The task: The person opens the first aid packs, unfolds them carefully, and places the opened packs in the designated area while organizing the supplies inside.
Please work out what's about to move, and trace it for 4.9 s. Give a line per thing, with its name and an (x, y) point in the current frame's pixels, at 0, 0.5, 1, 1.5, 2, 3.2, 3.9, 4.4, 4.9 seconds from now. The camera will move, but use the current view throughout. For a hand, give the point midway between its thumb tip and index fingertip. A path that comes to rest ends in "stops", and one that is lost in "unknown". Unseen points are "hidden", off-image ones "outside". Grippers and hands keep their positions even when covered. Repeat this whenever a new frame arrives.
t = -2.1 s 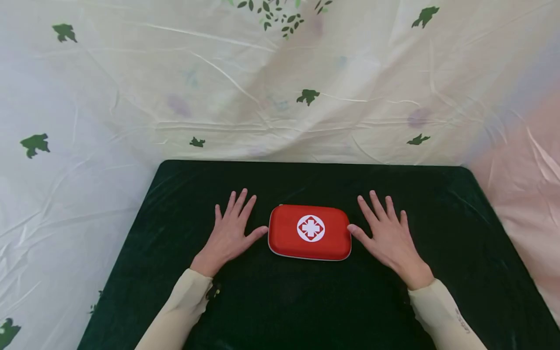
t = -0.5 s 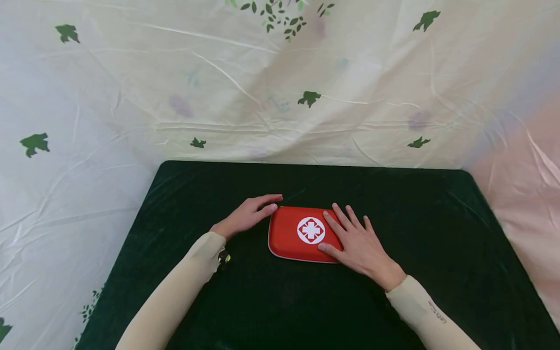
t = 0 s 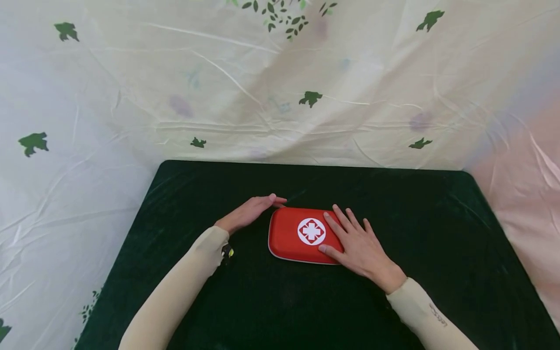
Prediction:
left hand: (281, 199) (280, 198) (279, 206) (277, 208) (272, 210) (272, 212) (273, 211) (274, 207) (271, 213)

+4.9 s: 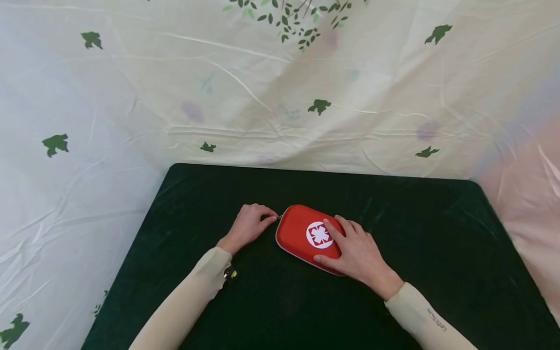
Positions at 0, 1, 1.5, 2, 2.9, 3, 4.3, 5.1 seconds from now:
red zippered first aid case: (318, 239) (318, 240) (318, 240) (320, 245) (323, 250) (323, 250) (320, 252) (323, 248)
left hand: (278, 217) (276, 222) (278, 220) (286, 215) (290, 214) (289, 215) (280, 228) (291, 212)

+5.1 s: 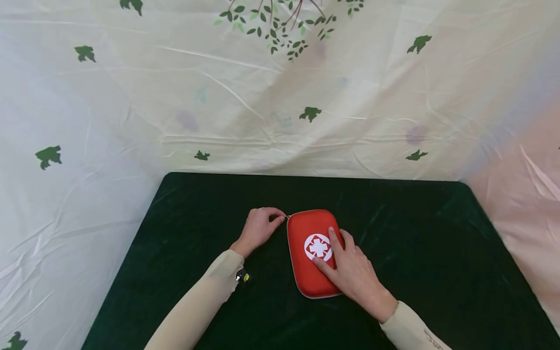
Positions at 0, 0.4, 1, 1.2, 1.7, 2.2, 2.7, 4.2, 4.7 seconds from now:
left hand: (285, 217) (289, 216) (288, 217) (288, 218) (287, 219) (285, 223) (283, 226) (285, 236) (285, 238)

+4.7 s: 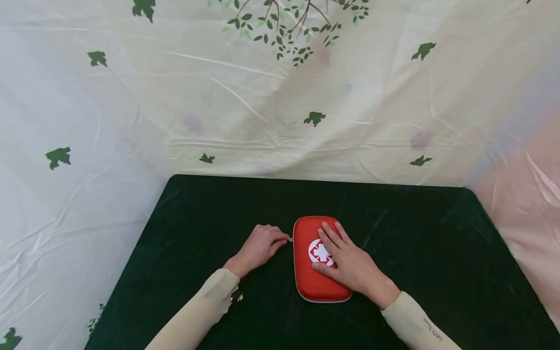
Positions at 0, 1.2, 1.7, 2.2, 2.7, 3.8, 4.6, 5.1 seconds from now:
left hand: (289, 241) (293, 233) (290, 235) (289, 239) (289, 245) (287, 254) stops

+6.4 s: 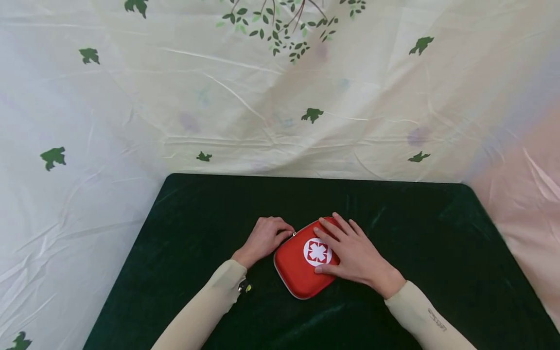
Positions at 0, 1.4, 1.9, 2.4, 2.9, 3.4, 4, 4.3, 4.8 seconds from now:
left hand: (294, 231) (285, 234) (284, 235) stops

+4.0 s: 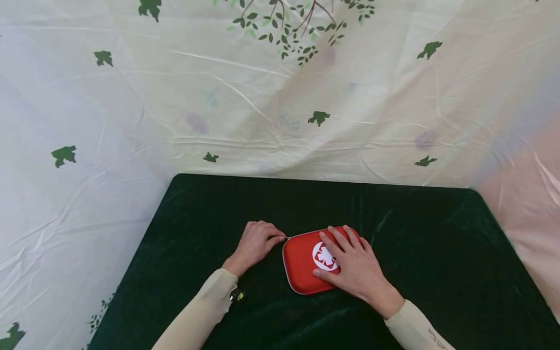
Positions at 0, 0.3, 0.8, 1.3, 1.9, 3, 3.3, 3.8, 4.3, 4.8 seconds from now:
left hand: (285, 237) (286, 237) (285, 238) (286, 239) (286, 238) (280, 243) (280, 245) (279, 244) (279, 250) (281, 256)

